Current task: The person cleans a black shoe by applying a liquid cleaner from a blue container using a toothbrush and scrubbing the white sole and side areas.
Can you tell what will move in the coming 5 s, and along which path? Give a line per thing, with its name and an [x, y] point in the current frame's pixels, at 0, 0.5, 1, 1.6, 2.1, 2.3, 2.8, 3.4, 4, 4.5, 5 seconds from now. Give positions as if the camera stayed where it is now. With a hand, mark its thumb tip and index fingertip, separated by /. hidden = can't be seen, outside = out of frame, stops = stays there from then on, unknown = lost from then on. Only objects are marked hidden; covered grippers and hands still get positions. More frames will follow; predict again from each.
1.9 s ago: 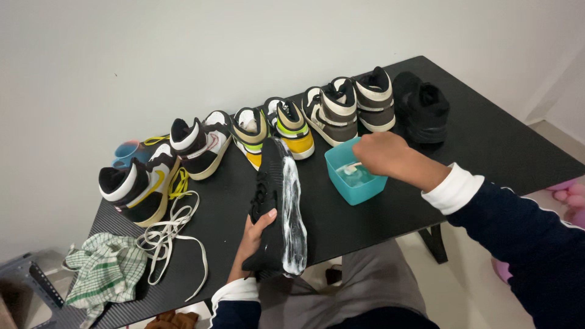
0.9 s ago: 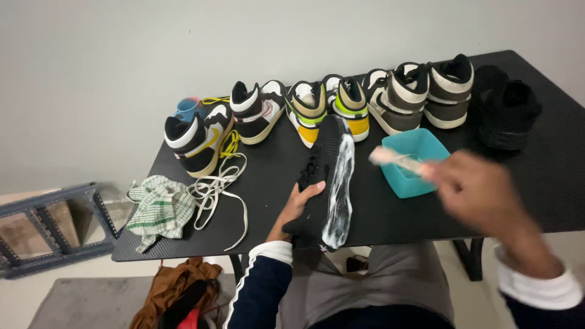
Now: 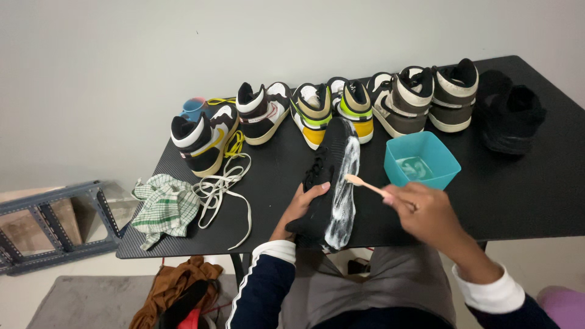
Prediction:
peach toothbrush: [378, 191] [370, 233] [367, 258] [365, 237] [366, 242] [367, 246] [368, 235] [368, 254] [368, 252] [371, 237] [373, 230]
left hand: [326, 184]/[328, 184] [325, 187]/[324, 182] [323, 187]/[325, 173] [323, 187]/[327, 174] [325, 185]/[326, 169] [323, 188]/[323, 174] [324, 187]/[325, 172] [325, 186]/[325, 169] [325, 186]/[326, 170] [325, 186]/[328, 172] [325, 186]/[323, 167]
right hand: [389, 202]/[385, 196] [363, 238]/[371, 249] [363, 262]/[365, 271] [360, 239]/[363, 250] [365, 248]/[365, 257] [364, 250]/[365, 259] [365, 241]/[366, 251] [367, 259]/[368, 269] [368, 257]/[367, 268] [367, 239]/[369, 253] [368, 231]/[374, 248]

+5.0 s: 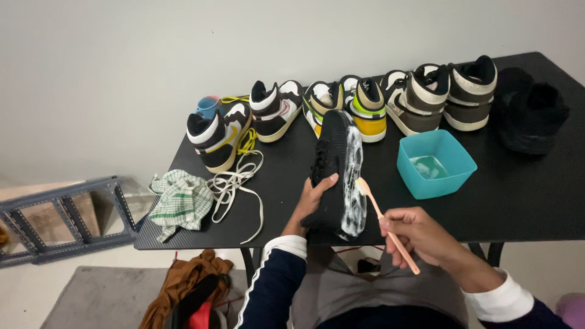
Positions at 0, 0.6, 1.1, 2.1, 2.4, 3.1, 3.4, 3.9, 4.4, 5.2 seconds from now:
peach toothbrush: [385, 225] [390, 228] [387, 211] [382, 201] [384, 221] [385, 208] [384, 221] [384, 213] [383, 190] [386, 193]
left hand: [338, 180]/[335, 162] [338, 176]/[341, 172] [335, 176]/[340, 172] [329, 183]/[334, 179] [334, 181]/[339, 177] [331, 184]/[333, 182] [333, 182]/[336, 179] [335, 183]/[341, 178] [331, 182]/[336, 178] [329, 183]/[334, 181]
right hand: [380, 226]/[386, 243] [390, 231]/[388, 241] [389, 216]/[387, 226] [384, 205]/[381, 215] [384, 226]/[382, 239] [383, 209]/[382, 224] [382, 228]/[379, 237] [385, 218]/[382, 232] [391, 202]/[387, 212] [394, 206]/[389, 213]

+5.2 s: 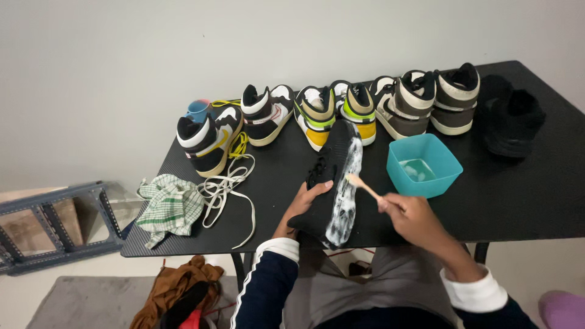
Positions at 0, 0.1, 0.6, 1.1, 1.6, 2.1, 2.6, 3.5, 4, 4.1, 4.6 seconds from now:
peach toothbrush: [378, 196] [374, 216] [382, 202] [457, 154] [419, 164] [426, 163] [387, 191] [382, 194] [379, 195] [375, 208] [374, 206]
left hand: [321, 187]/[326, 185] [330, 183]/[336, 182] [330, 182]/[335, 176] [330, 181]/[331, 173] [330, 183]/[330, 174] [335, 189]/[336, 175] [330, 184]/[332, 181] [332, 180]/[338, 174] stops
right hand: [385, 209]/[380, 217] [387, 227]/[384, 242] [389, 215]/[387, 218] [472, 159]/[476, 167] [430, 166]/[436, 171] [445, 167]/[448, 171] [404, 204]/[394, 194] [393, 205]/[383, 198] [387, 205]/[380, 199] [386, 220]/[378, 221] [383, 221]/[377, 214]

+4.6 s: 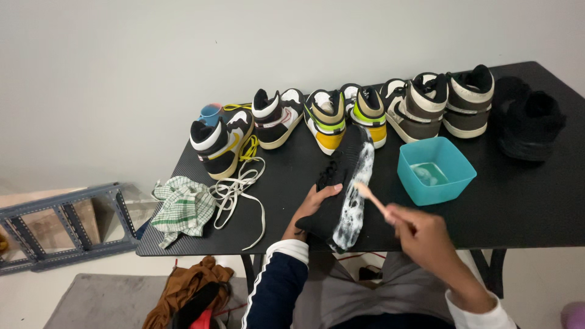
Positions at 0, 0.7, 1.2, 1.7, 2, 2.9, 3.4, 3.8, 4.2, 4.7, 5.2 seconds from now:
black sneaker with soapy sole: [344, 190] [344, 189] [349, 195] [351, 205] [349, 200] [352, 205] [346, 200] [352, 205] [351, 205] [349, 198] [346, 191]
peach toothbrush: [384, 210] [399, 187] [411, 184] [411, 209] [411, 216] [416, 221] [403, 218] [409, 186] [401, 216] [394, 226] [389, 239]
left hand: [339, 186]/[347, 179] [334, 192]/[334, 194] [349, 206]/[346, 188] [349, 221]/[350, 196] [346, 221]/[347, 195] [349, 224]/[352, 193] [343, 216]/[343, 197] [351, 220]/[348, 204] [347, 215]/[344, 208] [349, 206]/[347, 199] [345, 199]/[343, 190]
right hand: [393, 226]/[387, 219] [397, 183]/[391, 180] [409, 182]/[401, 184] [411, 207]/[402, 213] [411, 212]/[404, 220] [416, 219]/[410, 228] [404, 218]/[399, 225] [410, 187]/[403, 190] [399, 214]/[395, 223] [393, 223]/[390, 236] [387, 235]/[387, 249]

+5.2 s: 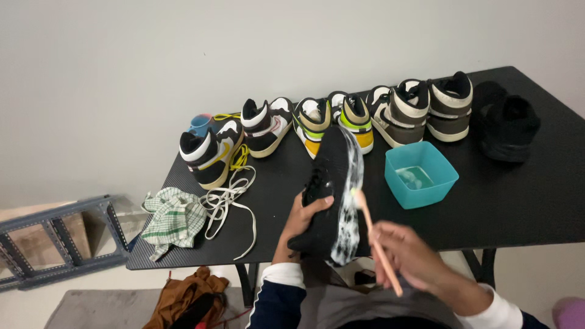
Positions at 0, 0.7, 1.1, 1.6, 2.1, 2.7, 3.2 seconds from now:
black sneaker with soapy sole: [333, 196] [329, 199] [328, 196] [329, 201] [330, 204] [333, 208] [333, 208]
peach toothbrush: [376, 241] [372, 237] [372, 243] [374, 217] [377, 201] [382, 209] [380, 217]
right hand: [374, 237]/[374, 252] [367, 236]/[371, 249] [369, 243]/[366, 253] [382, 223]/[380, 238] [384, 212]/[383, 220] [392, 220]/[389, 227] [389, 226]/[386, 233]

